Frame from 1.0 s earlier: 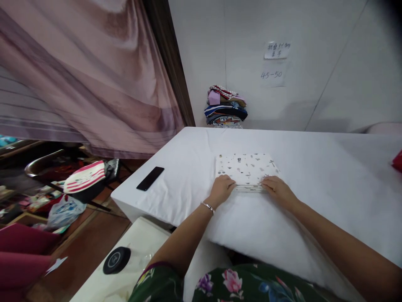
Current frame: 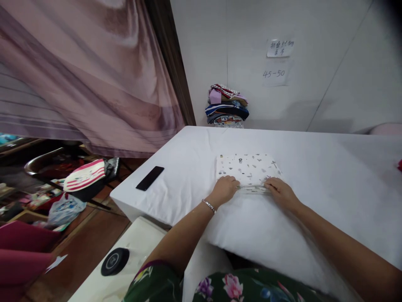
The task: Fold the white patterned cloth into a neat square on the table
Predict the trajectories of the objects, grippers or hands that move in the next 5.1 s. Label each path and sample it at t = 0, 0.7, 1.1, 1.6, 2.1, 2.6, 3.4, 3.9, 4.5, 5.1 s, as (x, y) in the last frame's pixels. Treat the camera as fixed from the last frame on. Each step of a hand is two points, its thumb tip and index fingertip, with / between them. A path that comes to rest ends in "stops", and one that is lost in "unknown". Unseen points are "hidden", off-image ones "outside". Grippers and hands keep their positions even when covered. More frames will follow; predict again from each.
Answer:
white patterned cloth: (249, 172) (249, 172) (250, 172) (248, 174) (248, 174) (256, 182) (252, 185) (259, 183) (254, 182) (252, 185)
left hand: (237, 188)/(238, 187) (232, 189)/(236, 190) (244, 192)/(245, 183) (237, 185)/(230, 175) (232, 182)/(227, 176) (233, 198)/(223, 184) (244, 181)/(234, 171) (236, 179)/(230, 171) (231, 190)/(220, 174) (221, 194)/(218, 184)
right hand: (266, 185)/(264, 187) (269, 191)/(261, 187) (257, 196)/(251, 184) (266, 184)/(265, 174) (275, 178)/(274, 171) (289, 184)/(288, 173) (261, 172)/(262, 163) (274, 173)/(275, 164) (283, 186)/(286, 176) (286, 208)/(281, 192)

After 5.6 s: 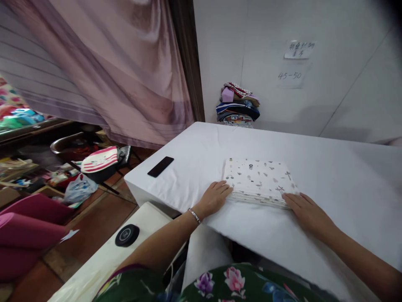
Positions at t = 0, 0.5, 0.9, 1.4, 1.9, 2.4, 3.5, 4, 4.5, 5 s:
white patterned cloth: (259, 182) (257, 180) (257, 179) (272, 175) (263, 168) (277, 184) (267, 189) stops
left hand: (224, 197)/(235, 190) (226, 195)/(237, 190) (224, 192)/(236, 187) (224, 171)/(228, 152) (231, 137)/(232, 133) (234, 146)/(235, 145) (243, 161)/(242, 160) (242, 160)/(242, 161) stops
right hand: (298, 209)/(280, 197) (295, 205)/(282, 193) (301, 204)/(286, 189) (329, 183)/(316, 164) (303, 144)/(301, 134) (311, 150)/(306, 139) (287, 166)/(286, 167) (288, 166)/(290, 167) (288, 160)/(292, 164) (286, 162)/(288, 164)

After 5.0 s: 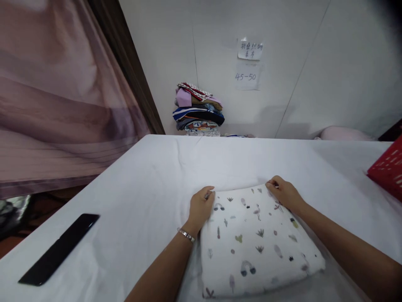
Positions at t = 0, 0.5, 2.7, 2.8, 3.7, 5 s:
white patterned cloth: (254, 237) (253, 235) (255, 233) (256, 234) (263, 199) (257, 239)
left hand: (213, 193)/(214, 189) (212, 193)/(214, 191) (227, 203)/(224, 195) (227, 203)/(224, 194) (233, 232)/(237, 223) (257, 285)/(255, 276)
right hand: (268, 184)/(269, 185) (245, 212)/(238, 191) (254, 201)/(248, 188) unknown

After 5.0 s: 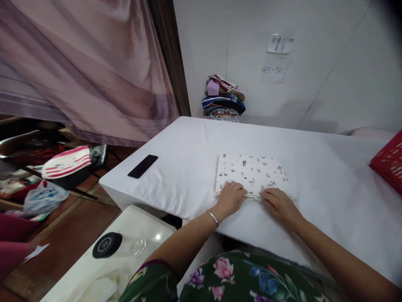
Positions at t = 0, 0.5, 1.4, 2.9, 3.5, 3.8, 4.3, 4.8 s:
left hand: (247, 196)/(247, 195) (228, 194)/(228, 191) (215, 194)/(221, 191) (236, 199)/(241, 186) (236, 199)/(241, 186) (235, 199)/(241, 186) (235, 200)/(242, 186) (236, 194)/(239, 188)
right hand: (264, 199)/(259, 195) (267, 204)/(260, 197) (267, 208)/(259, 196) (277, 167)/(280, 172) (276, 163)/(278, 168) (278, 164)/(279, 169) (277, 160)/(277, 166) (280, 179)/(283, 178)

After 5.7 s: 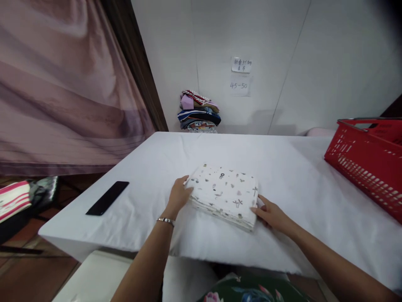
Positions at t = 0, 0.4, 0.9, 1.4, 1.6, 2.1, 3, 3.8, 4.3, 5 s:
white patterned cloth: (224, 193) (222, 195) (222, 192) (220, 193) (218, 194) (226, 193) (224, 180) (219, 177) stops
left hand: (191, 188)/(189, 177) (221, 197)/(221, 195) (257, 224)/(250, 221) (258, 227)/(251, 224) (262, 233)/(252, 224) (203, 197)/(203, 191) (194, 158)/(191, 152) (226, 201)/(227, 198) (228, 200)/(226, 199) (227, 197)/(225, 197)
right hand: (254, 207)/(253, 196) (262, 197)/(258, 194) (256, 193)/(260, 202) (246, 194)/(246, 183) (240, 193)/(239, 181) (233, 217)/(227, 201) (241, 175)/(243, 178) (252, 189)/(250, 183) stops

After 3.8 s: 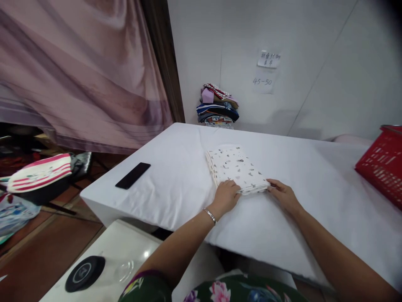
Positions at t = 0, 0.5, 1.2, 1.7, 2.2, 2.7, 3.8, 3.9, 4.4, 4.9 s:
left hand: (240, 194)/(241, 192) (241, 193)/(239, 192) (241, 191)/(239, 190) (240, 189)/(239, 190) (260, 195)/(256, 186) (265, 188)/(262, 185) (264, 190)/(267, 189) stops

